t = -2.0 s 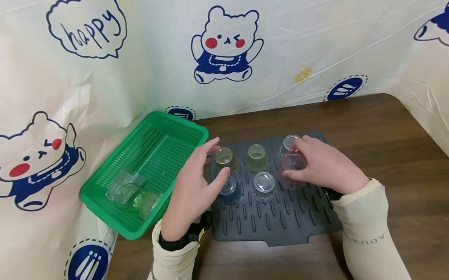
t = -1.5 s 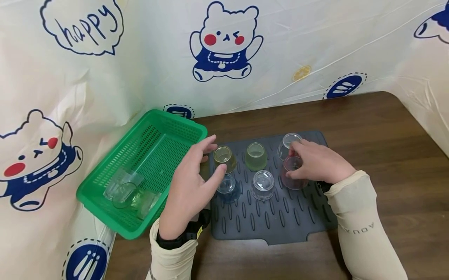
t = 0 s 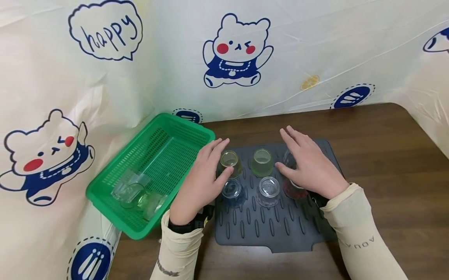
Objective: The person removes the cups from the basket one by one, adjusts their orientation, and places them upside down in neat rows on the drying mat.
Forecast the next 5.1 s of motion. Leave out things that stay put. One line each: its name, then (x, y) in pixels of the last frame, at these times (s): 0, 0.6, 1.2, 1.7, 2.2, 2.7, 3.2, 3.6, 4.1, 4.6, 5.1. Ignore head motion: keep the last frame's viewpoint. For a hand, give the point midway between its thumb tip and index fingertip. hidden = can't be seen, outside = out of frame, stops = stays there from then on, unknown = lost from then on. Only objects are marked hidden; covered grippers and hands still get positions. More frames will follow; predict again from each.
clear faceted tumbler: (130, 186) (130, 186) (131, 186) (132, 186) (134, 182) (135, 184) (139, 177) (140, 177) (160, 136) (206, 155) (210, 167)
left hand: (224, 154) (228, 160) (152, 149) (122, 172) (130, 176) (129, 178) (131, 171) (131, 163) (152, 129) (192, 153) (200, 162)

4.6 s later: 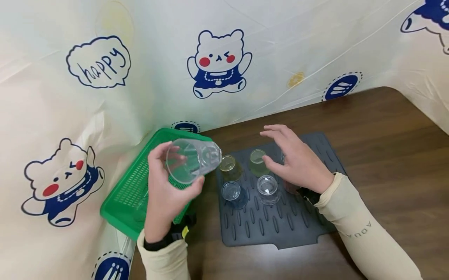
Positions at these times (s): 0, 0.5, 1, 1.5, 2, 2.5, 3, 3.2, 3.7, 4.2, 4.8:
clear faceted tumbler: (193, 160) (197, 171) (207, 173) (213, 175) (220, 178) (225, 180) (224, 195) (220, 213) (236, 221) (238, 224) (234, 222)
left hand: (179, 160) (185, 167) (197, 173) (200, 175) (203, 179) (203, 182) (187, 175) (177, 168) (179, 160) (184, 157) (196, 153)
right hand: (255, 147) (248, 152) (244, 157) (239, 165) (235, 170) (234, 177) (232, 192) (226, 206) (227, 219) (222, 223) (230, 186)

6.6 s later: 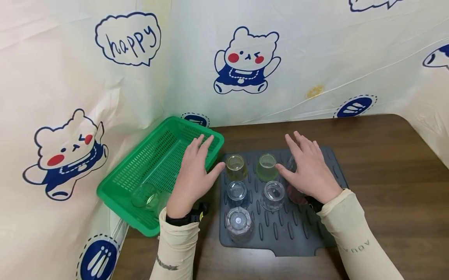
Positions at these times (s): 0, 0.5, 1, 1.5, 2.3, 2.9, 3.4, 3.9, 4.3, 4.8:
green glass tumbler: (145, 197) (145, 197) (144, 197) (143, 198) (146, 198) (148, 198) (147, 199) (163, 160) (223, 158) (243, 163)
left hand: (211, 150) (166, 155) (153, 182) (141, 198) (141, 203) (141, 204) (141, 201) (151, 157) (201, 160) (221, 167)
right hand: (276, 151) (283, 148) (281, 151) (281, 151) (281, 153) (281, 152) (283, 152) (286, 143) (288, 143) (280, 149)

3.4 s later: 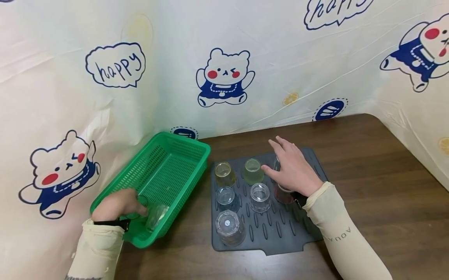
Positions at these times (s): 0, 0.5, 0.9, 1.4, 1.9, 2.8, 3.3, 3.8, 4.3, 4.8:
green glass tumbler: (138, 207) (149, 167) (198, 159) (217, 164) (217, 163) (229, 171) (234, 174) (242, 194) (257, 219) (263, 218)
left hand: (133, 211) (140, 167) (184, 164) (203, 170) (204, 169) (216, 176) (220, 177) (210, 169) (207, 164) (203, 161)
right hand: (261, 154) (261, 145) (263, 144) (256, 150) (253, 153) (241, 167) (240, 171) (244, 192) (249, 216) (252, 216)

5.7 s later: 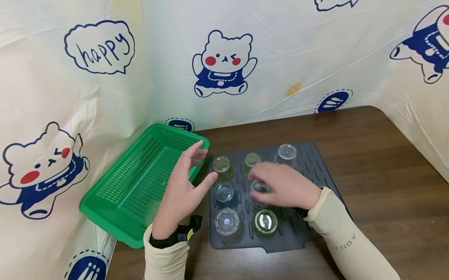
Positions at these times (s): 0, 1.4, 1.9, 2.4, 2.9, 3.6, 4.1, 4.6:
wide green translucent cup: (152, 213) (152, 213) (152, 213) (153, 214) (154, 215) (152, 193) (222, 152) (244, 148)
left hand: (203, 158) (152, 192) (154, 207) (159, 201) (160, 199) (145, 174) (190, 156) (203, 171)
right hand: (245, 190) (259, 151) (257, 153) (257, 156) (257, 157) (258, 155) (255, 152) (248, 157)

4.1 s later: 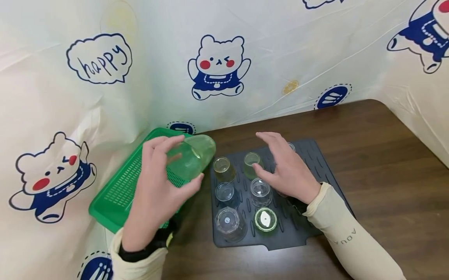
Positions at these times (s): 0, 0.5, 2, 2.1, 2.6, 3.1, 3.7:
wide green translucent cup: (192, 157) (211, 166) (223, 169) (224, 170) (230, 174) (252, 218) (299, 221)
left hand: (184, 158) (196, 172) (208, 175) (209, 176) (214, 180) (213, 190) (214, 177)
right hand: (249, 152) (241, 157) (242, 160) (242, 161) (241, 168) (257, 208) (293, 219)

